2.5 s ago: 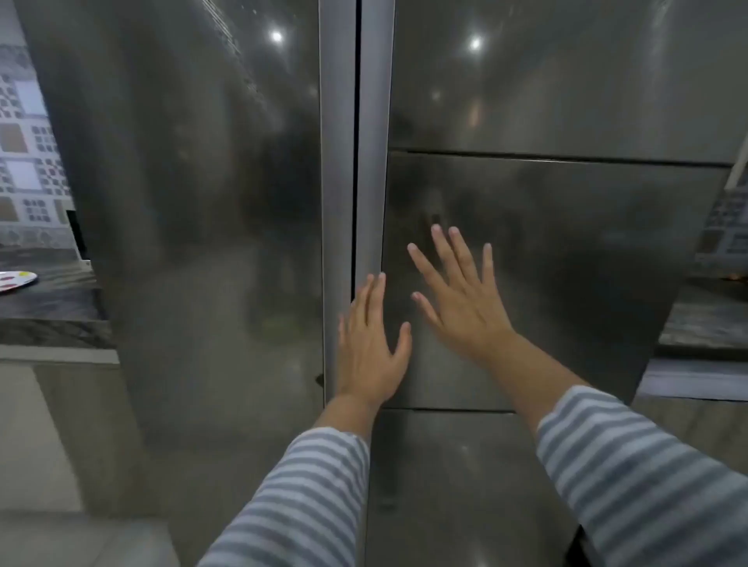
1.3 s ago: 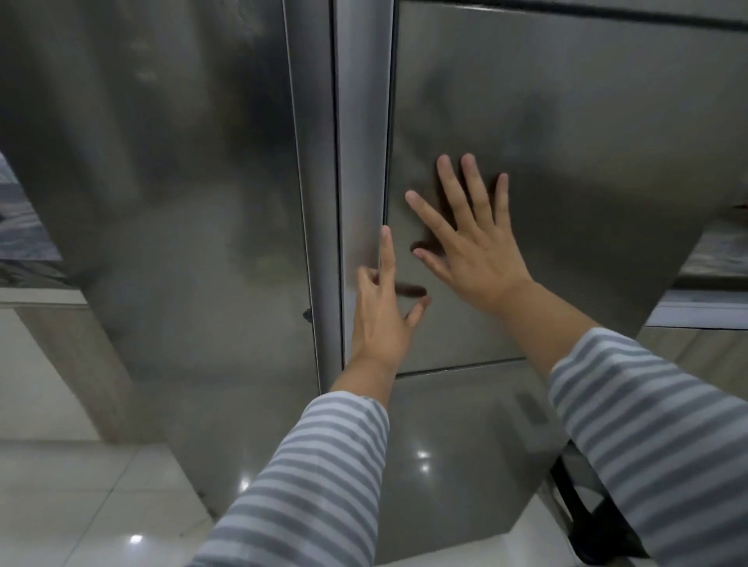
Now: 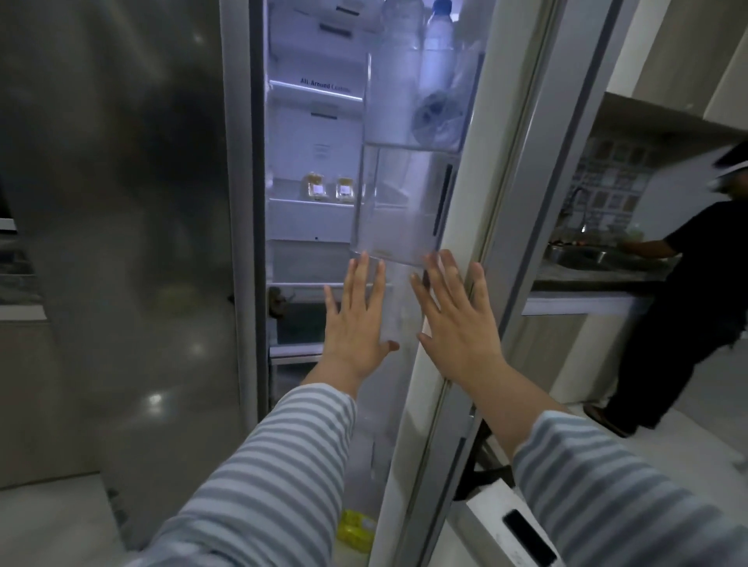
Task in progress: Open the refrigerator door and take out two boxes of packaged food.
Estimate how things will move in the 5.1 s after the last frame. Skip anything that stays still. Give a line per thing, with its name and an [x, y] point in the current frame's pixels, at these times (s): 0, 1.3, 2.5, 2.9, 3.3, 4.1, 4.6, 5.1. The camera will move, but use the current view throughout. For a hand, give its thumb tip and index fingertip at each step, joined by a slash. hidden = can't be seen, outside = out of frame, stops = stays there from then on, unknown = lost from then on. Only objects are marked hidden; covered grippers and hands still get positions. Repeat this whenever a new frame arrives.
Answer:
stainless steel right refrigerator door: [467, 257] [524, 329] [467, 280] stops
clear plastic sandwich box: [314, 187] [314, 187] [314, 187] [314, 187] [316, 180] [310, 181] [308, 234] [258, 330]
clear plastic sandwich box: [345, 189] [345, 189] [345, 189] [345, 189] [344, 188] [347, 187] [350, 243] [306, 320]
left hand: [401, 342]/[375, 259] [433, 371]/[431, 334] [320, 287]/[319, 284] [319, 199]/[316, 197] [327, 184]/[318, 170] [323, 189]/[308, 165] [323, 243]/[306, 214] [282, 337]/[254, 306]
right hand: [413, 324]/[417, 264] [478, 371]/[472, 316] [341, 293]/[341, 287] [338, 210]/[337, 208] [341, 184]/[349, 171] [339, 190]/[354, 172] [338, 247]/[358, 224] [296, 329]/[315, 294]

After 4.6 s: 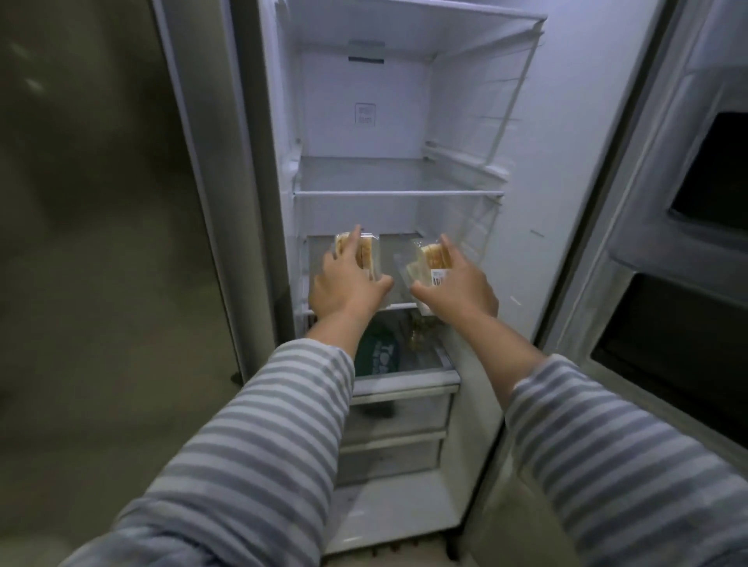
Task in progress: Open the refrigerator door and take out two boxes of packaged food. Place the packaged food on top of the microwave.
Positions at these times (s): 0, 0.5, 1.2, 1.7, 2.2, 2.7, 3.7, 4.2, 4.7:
clear plastic sandwich box: [359, 257] [270, 514] outside outside outside outside outside outside outside
clear plastic sandwich box: [432, 267] [369, 471] outside outside outside outside outside outside outside
left hand: [387, 273]/[354, 222] [322, 515]/[262, 442] outside outside outside outside outside outside outside
right hand: [412, 279]/[445, 233] [348, 484]/[380, 392] outside outside outside outside outside outside outside

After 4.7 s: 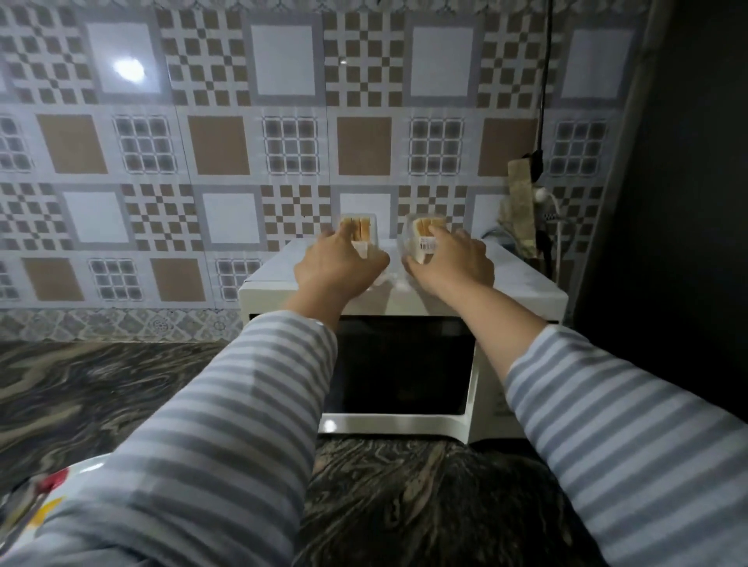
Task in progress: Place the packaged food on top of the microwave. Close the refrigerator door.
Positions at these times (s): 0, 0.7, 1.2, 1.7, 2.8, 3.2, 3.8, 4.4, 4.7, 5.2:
clear plastic sandwich box: [358, 237] [319, 348] hidden hidden hidden hidden hidden hidden hidden hidden
clear plastic sandwich box: [425, 238] [434, 351] hidden hidden hidden hidden hidden hidden hidden hidden
left hand: [382, 248]/[355, 225] outside unknown
right hand: [403, 252]/[430, 223] outside unknown

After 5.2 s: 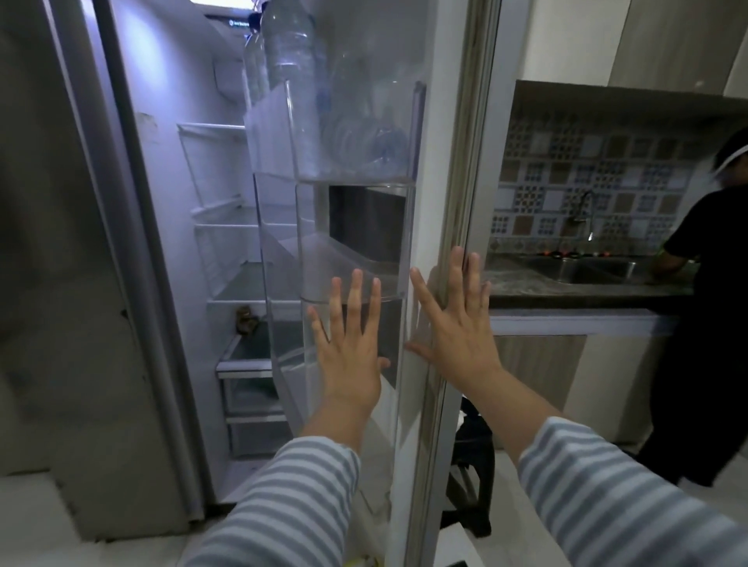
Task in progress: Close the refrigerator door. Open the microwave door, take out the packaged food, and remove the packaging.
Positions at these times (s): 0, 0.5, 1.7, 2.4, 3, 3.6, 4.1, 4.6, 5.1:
stainless steel right refrigerator door: [392, 281] [374, 284] [223, 292] [236, 272] [238, 254] [231, 243] [224, 249] stops
left hand: [391, 358]/[366, 278] [357, 363]/[329, 280] [128, 328]/[92, 276] [161, 313]/[117, 258] [171, 297]/[159, 248] [187, 285]/[177, 242] [162, 289]/[154, 251] outside outside
right hand: [405, 349]/[420, 265] [368, 352]/[375, 269] [168, 336]/[159, 278] [171, 314]/[166, 262] [193, 286]/[182, 243] [195, 274]/[195, 239] [176, 287]/[178, 254] [28, 423]/[46, 407] outside

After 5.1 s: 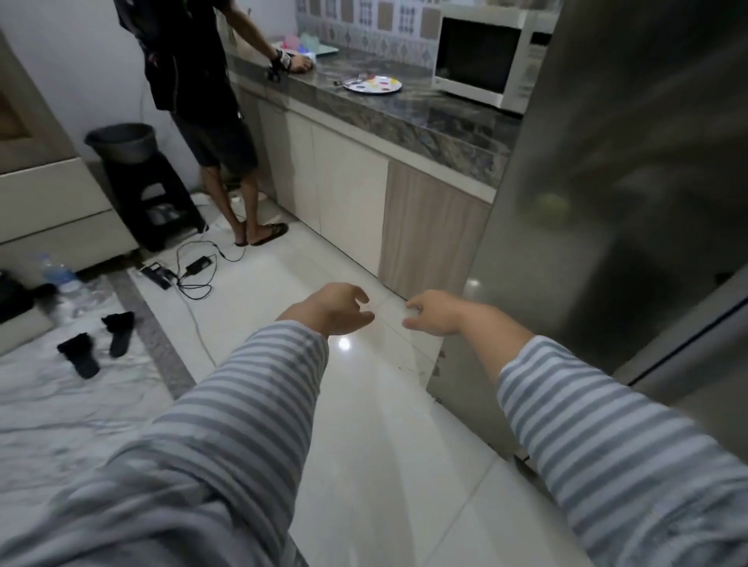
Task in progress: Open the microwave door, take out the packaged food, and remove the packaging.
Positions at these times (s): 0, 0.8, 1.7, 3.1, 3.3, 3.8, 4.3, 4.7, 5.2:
white microwave door with dark window: [477, 56] [477, 56] [477, 56] [477, 56] [470, 42] [468, 40] [470, 47] [459, 50] [414, 48]
left hand: [373, 313]/[366, 301] [368, 169]/[364, 168] [439, 83]/[442, 83] [519, 62]/[525, 17] [517, 61]/[524, 15] [507, 46]/[513, 13] [505, 14]/[507, 2] [485, 12]/[489, 5] [424, 5]/[436, 4]
right hand: [401, 320]/[407, 301] [384, 171]/[389, 167] [457, 85]/[463, 87] [536, 45]/[547, 1] [535, 46]/outside [528, 50]/[540, 4] [514, 32]/[533, 1] [487, 32]/[506, 0] [416, 27]/outside

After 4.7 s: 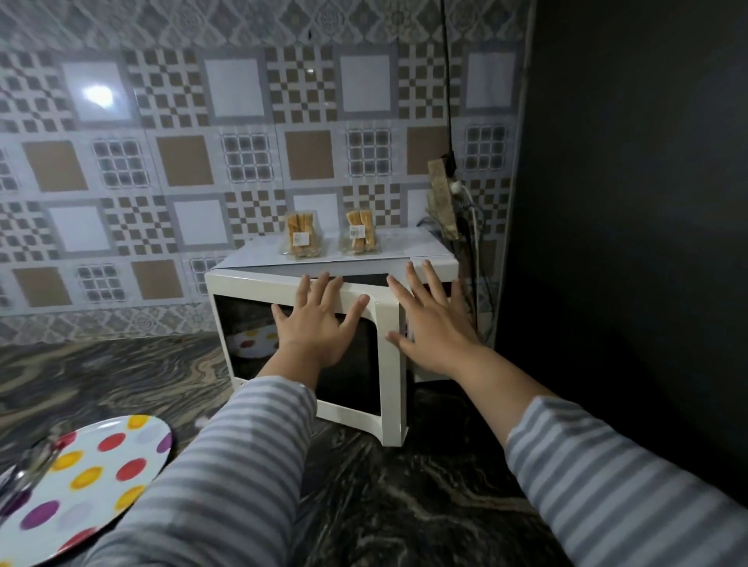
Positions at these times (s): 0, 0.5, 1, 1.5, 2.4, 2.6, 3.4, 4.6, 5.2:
clear plastic sandwich box: [302, 234] [302, 234] [302, 234] [302, 234] [304, 229] [304, 229] [305, 351] [329, 456] [329, 456]
clear plastic sandwich box: [360, 231] [360, 231] [360, 231] [360, 231] [351, 227] [351, 227] [371, 338] [421, 435] [421, 435]
white microwave door with dark window: [310, 354] [229, 419] [140, 459] [178, 315] stops
left hand: [364, 297]/[340, 274] [234, 358]/[240, 316] [17, 407]/[107, 350] [239, 294]/[245, 289] [321, 230]/[300, 206] [319, 233]/[298, 205] [328, 359]/[299, 315] [305, 497]/[295, 435] [312, 507]/[303, 461]
right hand: [385, 326]/[391, 269] [233, 419]/[257, 333] [125, 461]/[73, 377] [291, 347]/[283, 296] [336, 230]/[349, 201] [342, 231]/[350, 204] [359, 344]/[372, 299] [351, 499]/[346, 467] [335, 503]/[327, 495]

